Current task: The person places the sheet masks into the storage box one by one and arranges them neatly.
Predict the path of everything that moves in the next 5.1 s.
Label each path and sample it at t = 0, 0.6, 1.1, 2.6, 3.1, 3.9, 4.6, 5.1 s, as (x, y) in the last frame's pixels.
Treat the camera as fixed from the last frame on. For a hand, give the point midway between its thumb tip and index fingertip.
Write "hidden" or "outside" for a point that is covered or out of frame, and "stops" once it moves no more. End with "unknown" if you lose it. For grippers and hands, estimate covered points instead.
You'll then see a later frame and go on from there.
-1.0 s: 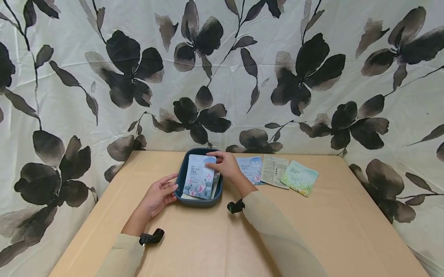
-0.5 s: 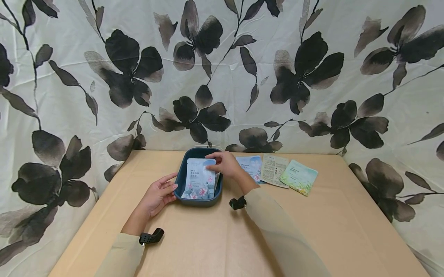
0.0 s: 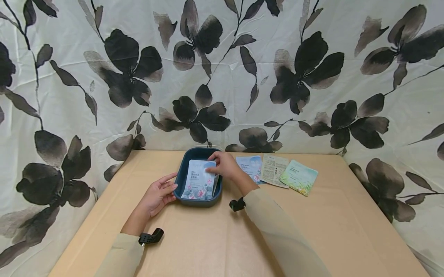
right hand: (205, 166) (206, 168) (206, 170) (242, 171) (256, 171) (286, 162) (301, 163) (309, 161)

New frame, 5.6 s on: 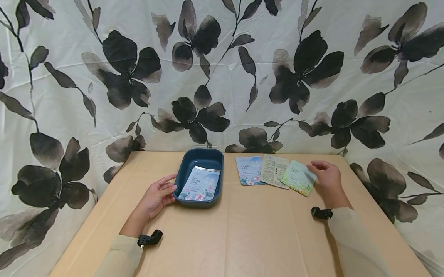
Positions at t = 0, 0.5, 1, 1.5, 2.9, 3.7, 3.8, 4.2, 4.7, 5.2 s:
right hand: (310, 165) (309, 165) (309, 167) (308, 168) stops

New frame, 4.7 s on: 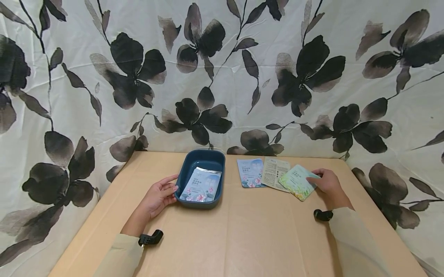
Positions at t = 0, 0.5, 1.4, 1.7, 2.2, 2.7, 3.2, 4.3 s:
green floral sheet mask packet: (299, 182) (299, 182) (300, 182) (300, 184) (299, 186) (295, 187) (288, 186) (269, 189)
right hand: (311, 177) (310, 174) (311, 174) (313, 176) (312, 177) (308, 178) (299, 176) (278, 176)

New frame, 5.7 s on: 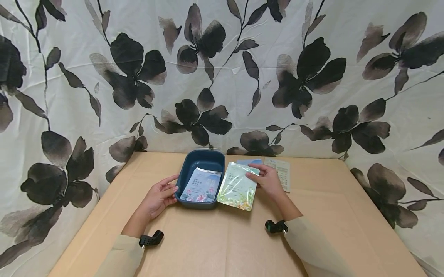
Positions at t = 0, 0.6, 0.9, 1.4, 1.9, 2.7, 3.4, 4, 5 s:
green floral sheet mask packet: (238, 185) (230, 181) (224, 178) (218, 174) (210, 171) (201, 181) (200, 181) (201, 182) (201, 186)
right hand: (247, 170) (238, 166) (232, 162) (226, 158) (217, 156) (205, 166) (205, 168) (205, 171) (221, 167)

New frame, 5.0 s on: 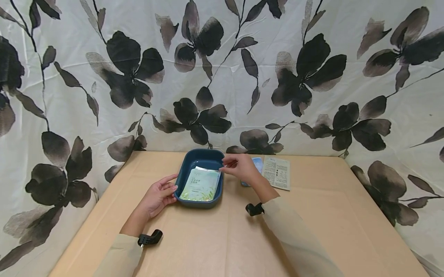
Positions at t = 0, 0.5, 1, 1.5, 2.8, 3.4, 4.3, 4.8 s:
right hand: (220, 166) (238, 165) (252, 167) (267, 164) (283, 161) (282, 162) (283, 165) (284, 166)

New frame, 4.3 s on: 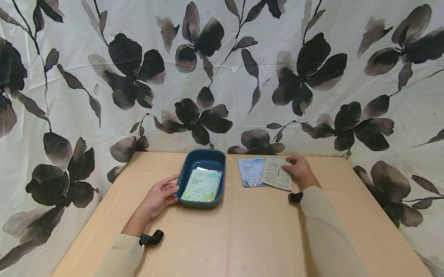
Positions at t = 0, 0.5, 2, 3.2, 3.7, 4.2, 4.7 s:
cream sheet mask packet with printed text: (277, 173) (276, 174) (274, 171) (270, 175) (266, 178) (261, 180) (253, 187)
right hand: (284, 163) (285, 165) (283, 163) (282, 163) (280, 164) (277, 166) (272, 170)

